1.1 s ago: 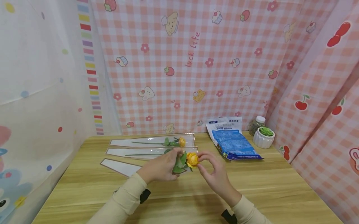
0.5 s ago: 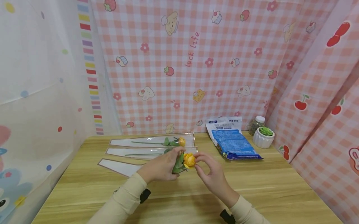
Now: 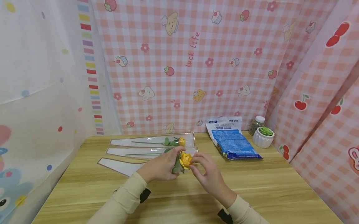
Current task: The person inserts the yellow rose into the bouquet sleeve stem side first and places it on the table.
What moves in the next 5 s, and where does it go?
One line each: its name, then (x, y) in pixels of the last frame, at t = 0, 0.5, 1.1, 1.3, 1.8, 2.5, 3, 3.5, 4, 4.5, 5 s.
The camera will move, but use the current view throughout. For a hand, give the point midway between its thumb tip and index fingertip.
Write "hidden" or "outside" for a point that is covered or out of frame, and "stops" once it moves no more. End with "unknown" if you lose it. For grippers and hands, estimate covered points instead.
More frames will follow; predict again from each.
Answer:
yellow rose with green stem: (182, 162) (180, 162) (179, 163) (180, 164) (180, 166) (181, 165) (180, 164) (179, 165) (178, 167) (173, 167) (170, 166)
left hand: (181, 160) (181, 160) (181, 161) (181, 161) (182, 161) (164, 164) (161, 164) (161, 163) (161, 162) (163, 164) (165, 164)

